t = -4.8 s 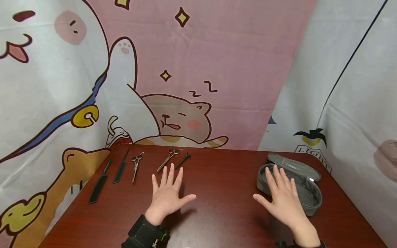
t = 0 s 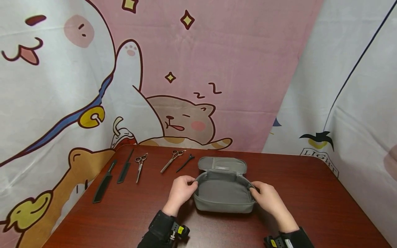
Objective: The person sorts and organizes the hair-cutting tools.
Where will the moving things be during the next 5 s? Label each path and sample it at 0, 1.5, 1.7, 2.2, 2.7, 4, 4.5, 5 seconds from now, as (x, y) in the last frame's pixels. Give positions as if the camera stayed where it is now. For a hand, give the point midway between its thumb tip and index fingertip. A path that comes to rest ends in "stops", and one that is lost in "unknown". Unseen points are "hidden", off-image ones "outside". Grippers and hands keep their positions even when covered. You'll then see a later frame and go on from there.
gray zippered case: (224, 186) (217, 189) stops
left hand: (199, 183) (194, 186) (194, 185) (195, 184) (193, 177) (174, 160) (170, 162) (170, 166)
right hand: (252, 188) (242, 194) stops

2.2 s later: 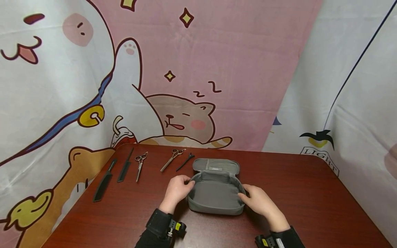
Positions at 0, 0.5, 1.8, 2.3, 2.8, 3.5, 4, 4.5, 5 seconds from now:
left hand: (195, 183) (192, 176) (174, 159) (170, 161) (170, 165) (169, 167) (167, 167) (169, 169) (167, 170)

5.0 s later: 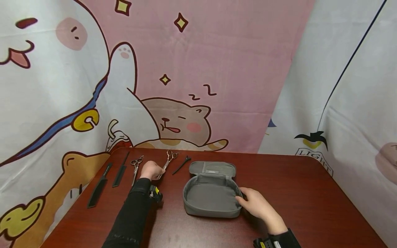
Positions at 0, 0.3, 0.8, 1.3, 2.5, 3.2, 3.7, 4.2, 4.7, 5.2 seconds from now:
silver hairdressing scissors: (167, 162) (165, 159) (169, 152) (183, 153) (210, 169) (213, 173) (213, 174) (215, 174) (212, 175) (209, 180)
left hand: (164, 173) (163, 170) (170, 165) (184, 168) (210, 186) (215, 190) (216, 192) (214, 191) (199, 171) (200, 168)
right hand: (237, 196) (237, 197) (240, 180) (235, 172) (218, 169) (215, 173) (215, 174) (217, 173) (213, 178) (212, 183)

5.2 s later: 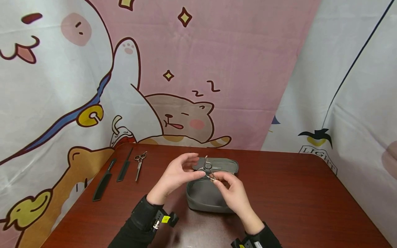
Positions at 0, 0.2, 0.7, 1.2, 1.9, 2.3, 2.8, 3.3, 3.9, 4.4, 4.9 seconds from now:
silver hairdressing scissors: (212, 176) (212, 177) (211, 179) (210, 181) (208, 181) (209, 182) (208, 182) (200, 179) (193, 173) (188, 168) (185, 164)
left hand: (203, 164) (204, 165) (205, 169) (205, 173) (203, 177) (203, 178) (199, 177) (190, 174) (180, 169) (176, 166) (173, 163)
right hand: (214, 180) (215, 181) (214, 182) (213, 183) (212, 184) (212, 185) (214, 182) (229, 174) (241, 167) (246, 163) (241, 164)

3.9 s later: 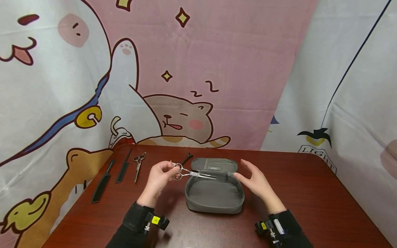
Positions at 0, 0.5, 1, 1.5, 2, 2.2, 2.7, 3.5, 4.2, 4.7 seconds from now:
silver hairdressing scissors: (192, 174) (187, 169) (184, 165) (185, 162) (184, 159) (184, 158) (184, 156) (185, 154) (189, 154) (195, 153)
left hand: (179, 170) (175, 166) (172, 163) (173, 161) (173, 160) (172, 159) (171, 156) (172, 155) (178, 153) (184, 151)

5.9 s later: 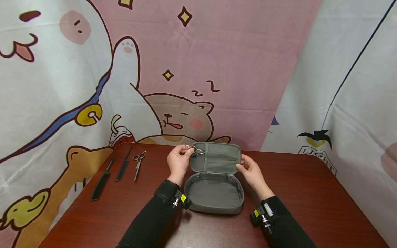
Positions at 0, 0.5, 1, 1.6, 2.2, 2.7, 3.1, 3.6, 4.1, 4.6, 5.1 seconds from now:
left hand: (193, 149) (196, 149) (201, 150) (201, 149) (197, 156) (194, 172) (192, 181) (189, 188) stops

